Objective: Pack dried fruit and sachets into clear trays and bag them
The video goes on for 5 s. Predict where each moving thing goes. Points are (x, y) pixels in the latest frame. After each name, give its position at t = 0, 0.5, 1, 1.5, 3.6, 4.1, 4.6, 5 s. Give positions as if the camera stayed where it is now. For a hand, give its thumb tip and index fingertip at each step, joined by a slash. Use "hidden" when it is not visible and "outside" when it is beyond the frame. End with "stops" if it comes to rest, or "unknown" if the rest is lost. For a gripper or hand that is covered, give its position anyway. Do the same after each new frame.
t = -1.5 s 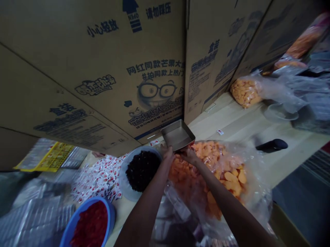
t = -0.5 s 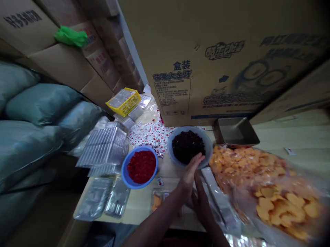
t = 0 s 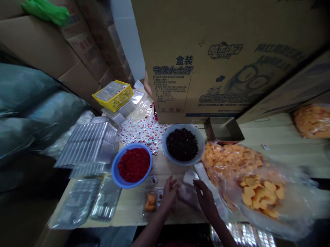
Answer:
pale blue bowl of dark dried fruit: (183, 144) (183, 144) (187, 141) (190, 143) stops
open plastic bag of orange fruit pieces: (268, 194) (268, 194) (268, 194) (268, 194) (251, 171) (251, 170) (254, 162) (255, 160)
left hand: (177, 181)/(173, 176) (177, 156)/(176, 156) (188, 153)/(185, 154) (189, 179)/(184, 173) (231, 186)/(236, 172) (255, 164)/(253, 164) (250, 154)/(255, 152) (206, 207)/(207, 200)
right hand: (196, 184)/(193, 183) (189, 189)/(186, 189) (191, 209)/(185, 204) outside (277, 203)/(279, 191) (236, 211)/(247, 204) (230, 191)/(239, 182) (240, 219)/(242, 208)

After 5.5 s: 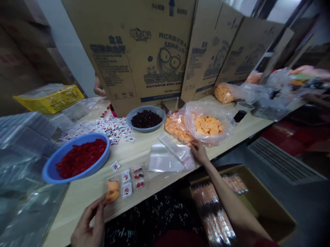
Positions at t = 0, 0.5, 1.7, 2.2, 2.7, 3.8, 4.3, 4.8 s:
long narrow pack of clear bags: (177, 152) (177, 152) (177, 152) (177, 152) (177, 152) (173, 147) (179, 148) (183, 154)
left hand: (103, 207)/(103, 200) (78, 216)/(81, 206) (100, 191)/(102, 180) (43, 206)/(30, 198) (31, 218)/(29, 213) (176, 171)/(177, 159) (168, 159)/(164, 156) (150, 155)/(151, 159)
right hand: (191, 145)/(190, 142) (188, 155)/(188, 147) (132, 181)/(129, 173) (145, 184)/(142, 181) unknown

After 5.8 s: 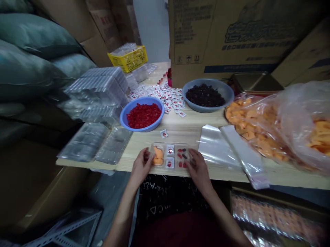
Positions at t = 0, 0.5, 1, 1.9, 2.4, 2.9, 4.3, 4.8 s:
clear tray filled with fruit and sachets: (170, 156) (171, 160) (158, 157) (160, 154) stops
long narrow pack of clear bags: (244, 154) (244, 154) (238, 148) (245, 154) stops
left hand: (154, 155)/(149, 149) (163, 159)/(160, 154) (153, 162)/(150, 156) (154, 159)/(152, 154) stops
right hand: (189, 161)/(188, 151) (190, 158)/(189, 150) (230, 152)/(249, 144) (249, 139)/(253, 140) (197, 150)/(198, 138) (205, 154)/(205, 155) (201, 160)/(204, 156) (213, 157)/(210, 156)

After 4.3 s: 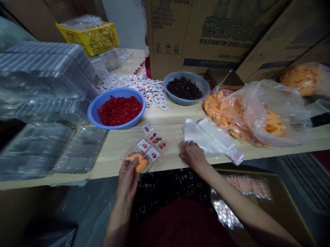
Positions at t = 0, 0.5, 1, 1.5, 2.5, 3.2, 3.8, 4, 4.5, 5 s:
clear tray filled with fruit and sachets: (146, 151) (147, 152) (147, 151) (166, 156) (175, 159) (181, 156) (180, 157) (174, 155) (163, 155) (167, 163)
left hand: (140, 157)/(137, 154) (139, 158)/(137, 154) (141, 158)/(137, 154) (159, 161)/(153, 156) (168, 162)/(163, 156) (173, 161)/(168, 152) (171, 158)/(165, 153) (165, 160)/(158, 153) (152, 162)/(147, 156) (158, 171)/(152, 164)
right hand: (186, 151)/(188, 147) (197, 147)/(193, 146) (189, 149)/(193, 152) (192, 148)/(194, 153) (189, 141)/(188, 145) (192, 134)/(190, 136) (198, 142)/(197, 139) (196, 144)/(195, 147) (189, 150)/(189, 153) (186, 149)/(186, 152)

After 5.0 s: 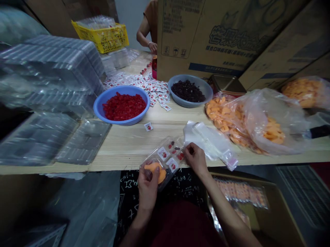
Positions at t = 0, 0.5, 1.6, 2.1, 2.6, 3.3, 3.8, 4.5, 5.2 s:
clear tray filled with fruit and sachets: (167, 161) (168, 159) (170, 155) (157, 153) (149, 152) (152, 141) (152, 141) (152, 154) (152, 160)
left hand: (158, 167)/(151, 161) (159, 165)/(155, 158) (161, 158)/(156, 152) (150, 160)/(144, 155) (142, 159)/(136, 155) (186, 147)/(181, 144) (174, 148)/(179, 143) (143, 158)/(134, 147) (144, 174)/(141, 172)
right hand: (186, 149)/(186, 153) (182, 140)/(182, 141) (188, 137)/(188, 138) (185, 148)/(185, 150) (186, 154)/(186, 150) (186, 148)/(193, 151) (193, 146)/(197, 148) (183, 149)/(189, 151) (182, 151)/(182, 147)

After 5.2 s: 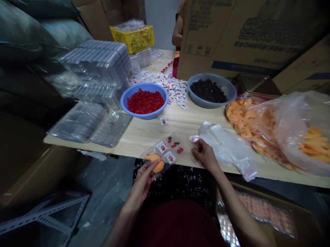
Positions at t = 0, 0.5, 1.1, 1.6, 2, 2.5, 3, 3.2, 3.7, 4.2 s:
clear tray filled with fruit and sachets: (164, 153) (168, 154) (171, 154) (178, 157) (180, 158) (180, 153) (180, 159) (180, 161) (182, 161) (177, 158)
left hand: (156, 164)/(154, 163) (164, 166)/(160, 160) (167, 165)/(163, 159) (175, 169)/(172, 163) (174, 167)/(173, 160) (175, 161)/(172, 154) (178, 173)/(172, 163) (178, 175)/(172, 164) (177, 172)/(174, 164) (172, 167)/(169, 157)
right hand: (195, 150)/(195, 146) (194, 146)/(194, 148) (195, 146)/(193, 147) (194, 143)/(194, 145) (194, 140)/(194, 143) (200, 143)/(200, 146) (198, 145)/(198, 144) (198, 144)/(196, 139) (198, 139)/(197, 142) (205, 142)/(205, 144)

